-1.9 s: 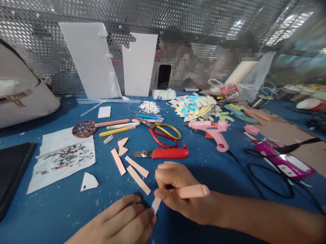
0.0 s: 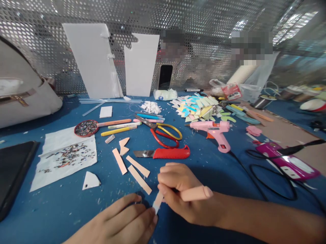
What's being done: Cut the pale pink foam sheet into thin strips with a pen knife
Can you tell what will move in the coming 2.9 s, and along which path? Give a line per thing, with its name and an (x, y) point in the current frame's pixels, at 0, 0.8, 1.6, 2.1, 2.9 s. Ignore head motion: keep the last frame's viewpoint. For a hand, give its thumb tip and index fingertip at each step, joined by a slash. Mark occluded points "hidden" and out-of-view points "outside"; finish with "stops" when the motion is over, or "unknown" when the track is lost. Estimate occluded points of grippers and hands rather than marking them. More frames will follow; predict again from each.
peach highlighter pen: (190, 195) (188, 192) (190, 195) (192, 179) (191, 175)
right hand: (158, 184)/(178, 196) (159, 182)/(178, 194) (160, 178)/(180, 189) (162, 172)/(181, 185) (165, 170)/(174, 178)

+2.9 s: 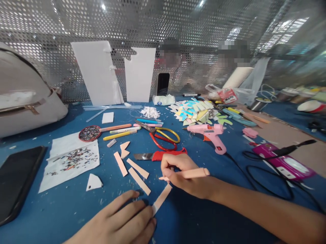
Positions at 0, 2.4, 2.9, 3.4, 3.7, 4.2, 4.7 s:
peach highlighter pen: (185, 174) (182, 175) (181, 181) (182, 180) (183, 181) (179, 177) (181, 176)
pale pink foam strip: (162, 198) hidden hidden hidden (159, 187) stops
right hand: (161, 170)/(170, 178) (163, 167)/(176, 179) (164, 177)/(182, 180) (163, 172)/(181, 182) (163, 171)/(180, 183) (162, 166)/(176, 183) (163, 164)/(178, 181)

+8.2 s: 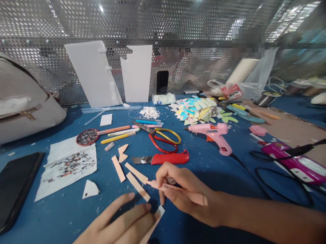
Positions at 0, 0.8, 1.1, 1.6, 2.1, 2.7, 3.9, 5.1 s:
peach highlighter pen: (179, 192) (184, 192) (189, 200) (187, 200) (187, 205) (183, 200) (179, 209) (181, 208)
pale pink foam strip: (152, 226) (146, 217) (145, 215) (143, 214) (145, 215) (144, 219) (147, 228) (147, 229)
left hand: (141, 241)/(150, 217) (128, 208)/(136, 204) (126, 205)/(138, 200) (129, 212)/(144, 194) (136, 213)/(151, 189) (133, 211)/(150, 192) (136, 218)/(154, 187) (134, 222)/(154, 190)
right hand: (162, 189)/(161, 190) (169, 186)/(172, 194) (167, 195)/(187, 203) (164, 200)/(183, 201) (164, 201)/(184, 202) (163, 199)/(174, 209) (157, 221)/(174, 224) (156, 218)/(175, 224)

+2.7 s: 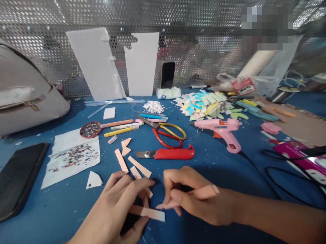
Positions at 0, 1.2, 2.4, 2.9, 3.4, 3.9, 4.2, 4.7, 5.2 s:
peach highlighter pen: (190, 197) (185, 205) (187, 204) (189, 202) (184, 201) (186, 199) (187, 198) (185, 199) (188, 201)
pale pink foam strip: (147, 212) (150, 221) stops
left hand: (136, 204)/(155, 186) (139, 211)/(159, 182) (137, 214)/(158, 184) (137, 214)/(159, 184) (137, 213)/(159, 183) (138, 214)/(159, 184) (141, 211)/(161, 183) (141, 212)/(160, 183) (127, 204)/(143, 177)
right hand: (168, 194)/(179, 205) (162, 216)/(178, 220) (161, 214)/(179, 219) (161, 209)/(179, 217) (161, 211)/(177, 216) (161, 203)/(178, 214) (162, 203)/(179, 215) (162, 206)/(179, 214) (163, 209)/(179, 215)

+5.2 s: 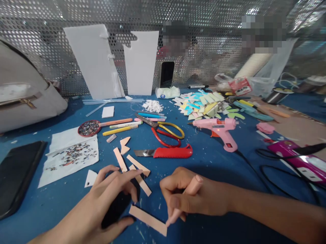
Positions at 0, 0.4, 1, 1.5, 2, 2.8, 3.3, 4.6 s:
peach highlighter pen: (185, 198) (185, 197) (176, 206) (185, 204) (177, 201) (178, 198) (178, 198) (173, 201)
pale pink foam strip: (148, 220) (148, 219) (153, 225) (153, 225) (153, 225) (153, 224) (153, 224) (152, 228)
left hand: (126, 202)/(141, 175) (127, 200)/(137, 169) (137, 205)/(144, 169) (138, 202)/(144, 169) (138, 204)/(143, 169) (139, 206)/(145, 169) stops
right hand: (162, 205)/(177, 212) (163, 204)/(174, 212) (156, 232)/(159, 220) (158, 217)/(175, 219) (157, 215)/(172, 217) (156, 204)/(172, 216) (159, 212)/(165, 212) (158, 216)/(167, 218)

